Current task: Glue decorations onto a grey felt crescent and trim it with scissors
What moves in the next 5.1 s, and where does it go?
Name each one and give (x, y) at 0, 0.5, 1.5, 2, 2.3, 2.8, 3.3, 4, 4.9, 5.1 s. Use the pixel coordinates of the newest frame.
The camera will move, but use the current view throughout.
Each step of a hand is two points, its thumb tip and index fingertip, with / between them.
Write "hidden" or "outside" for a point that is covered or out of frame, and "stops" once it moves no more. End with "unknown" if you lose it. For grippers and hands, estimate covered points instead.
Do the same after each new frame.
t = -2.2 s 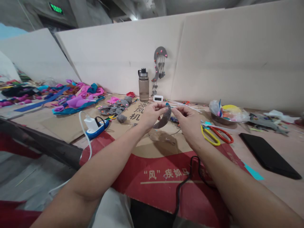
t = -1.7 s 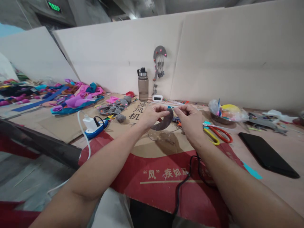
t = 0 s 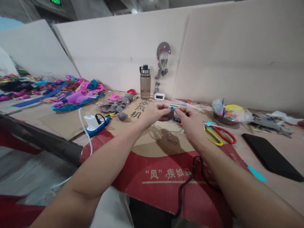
grey felt crescent with teal decoration: (169, 115) (169, 115) (168, 115) (169, 117) (171, 117) (172, 122) (169, 121) (169, 125) (168, 119) (162, 109)
grey yarn strand: (175, 132) (175, 133) (174, 131) (175, 132) (175, 132) (176, 135) (175, 133) (178, 131) (172, 127) (165, 126)
left hand: (172, 110)/(170, 111) (173, 110)/(172, 111) (170, 108)/(170, 108) (174, 108)/(170, 108) (179, 111)/(171, 109) (175, 110)/(174, 111) (174, 108)/(172, 110) (175, 109)/(169, 108) (168, 106)/(167, 105) (162, 101)/(161, 102)
right hand: (175, 109)/(174, 112) (174, 109)/(178, 114) (177, 110)/(176, 112) (174, 111)/(175, 114) (175, 110)/(178, 113) (175, 109)/(176, 112) (175, 109)/(177, 112) (174, 110)/(175, 111) (171, 112)/(171, 113) (166, 116)/(166, 117)

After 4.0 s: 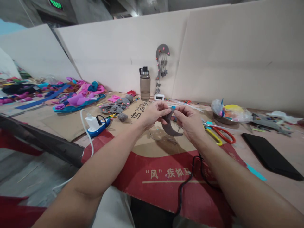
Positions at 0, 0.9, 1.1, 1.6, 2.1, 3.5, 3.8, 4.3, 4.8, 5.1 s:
grey felt crescent with teal decoration: (168, 125) (167, 119) (161, 110) (160, 111) hidden (166, 114) (167, 114) (169, 115) (171, 119) (168, 123)
grey yarn strand: (178, 131) (171, 127) (164, 127) (168, 118) (157, 114) (170, 128) (170, 127) (170, 128) (172, 129) (174, 130)
left hand: (174, 110)/(168, 109) (168, 106)/(167, 106) (162, 102)/(161, 103) (159, 103)/(158, 102) unknown
right hand: (173, 111)/(174, 112) (170, 113)/(170, 113) (166, 116)/(165, 117) (171, 116)/(172, 120) (167, 124)/(168, 131) (172, 108)/(171, 110) (173, 107)/(173, 109) (172, 106)/(175, 110) (173, 114)/(177, 117) (172, 114)/(170, 112)

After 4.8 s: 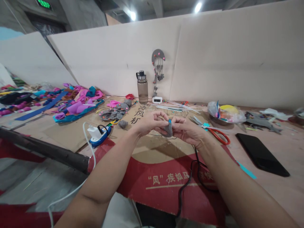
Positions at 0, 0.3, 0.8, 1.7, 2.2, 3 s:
grey felt crescent with teal decoration: (169, 129) (167, 133) (171, 130) (168, 128) (150, 113) (153, 117)
grey yarn strand: (170, 139) (172, 139) (175, 140) (174, 140) (160, 122) (155, 136)
left hand: (171, 124)/(167, 121) (171, 125)/(166, 119) (173, 118)/(171, 119) (171, 117)/(169, 115) (148, 101)/(148, 104) (155, 105)/(153, 108)
right hand: (171, 125)/(174, 126) (169, 126)/(168, 122) (171, 116)/(175, 118) (171, 117)/(172, 118) (169, 118)/(169, 122) (180, 124)/(182, 124)

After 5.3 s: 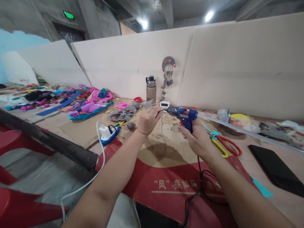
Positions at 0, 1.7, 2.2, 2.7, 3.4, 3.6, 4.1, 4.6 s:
grey felt crescent with teal decoration: (150, 104) (162, 118) (163, 120) (165, 122) (168, 132) (170, 130) (172, 130) (169, 129)
blue hot glue gun: (185, 117) (189, 115) hidden hidden (198, 135) hidden hidden hidden
grey yarn strand: (162, 129) (163, 133) (162, 135) (161, 138) (162, 145) (165, 144) stops
left hand: (161, 111)/(163, 110) (163, 109)/(163, 111) (165, 109)/(163, 112) (165, 109)/(163, 112) (173, 117)/(173, 118) (173, 116)/(172, 118) (174, 119)/(173, 118) (172, 116)/(170, 117)

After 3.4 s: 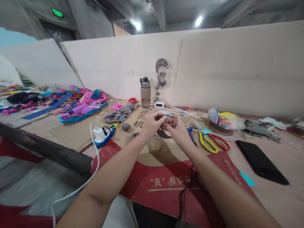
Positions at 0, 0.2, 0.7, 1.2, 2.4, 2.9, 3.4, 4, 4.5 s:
grey felt crescent with teal decoration: (162, 131) (164, 129) (166, 129) (164, 128) (163, 120) (168, 126) (168, 128) (168, 131) (169, 131)
grey yarn strand: (157, 144) (160, 143) (161, 143) (161, 142) (170, 138) (176, 142) (177, 143) stops
right hand: (164, 122)/(169, 118) (171, 121)/(171, 122) (174, 121)/(171, 123) (174, 121)/(172, 122) (168, 124)/(172, 121) (173, 122)/(173, 124) (174, 121)/(174, 123) (177, 120)/(177, 124) (176, 122)/(175, 125)

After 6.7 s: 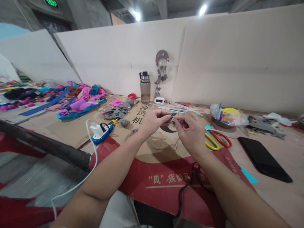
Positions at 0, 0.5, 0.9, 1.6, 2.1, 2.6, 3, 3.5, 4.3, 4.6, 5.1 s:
grey felt crescent with teal decoration: (166, 126) (168, 127) (170, 126) (173, 123) (171, 117) (168, 121) (167, 110) (159, 108) (155, 104) stops
left hand: (174, 116)/(172, 118) (174, 116)/(171, 117) (174, 115)/(170, 117) (175, 118)/(173, 116) (175, 121)/(173, 115) (168, 107)/(169, 123) (174, 123)/(170, 123) (175, 124)/(169, 124) (171, 116)/(167, 118) (172, 115)/(168, 114) (173, 115)/(169, 114)
right hand: (176, 120)/(173, 121) (176, 120)/(175, 123) (176, 117)/(175, 121) (176, 118)/(177, 120) (180, 121)/(179, 122) (180, 125)/(178, 127) (179, 125)/(175, 125) (177, 124)/(173, 122) (176, 121)/(174, 121) (176, 119)/(175, 119) (174, 118)/(176, 121)

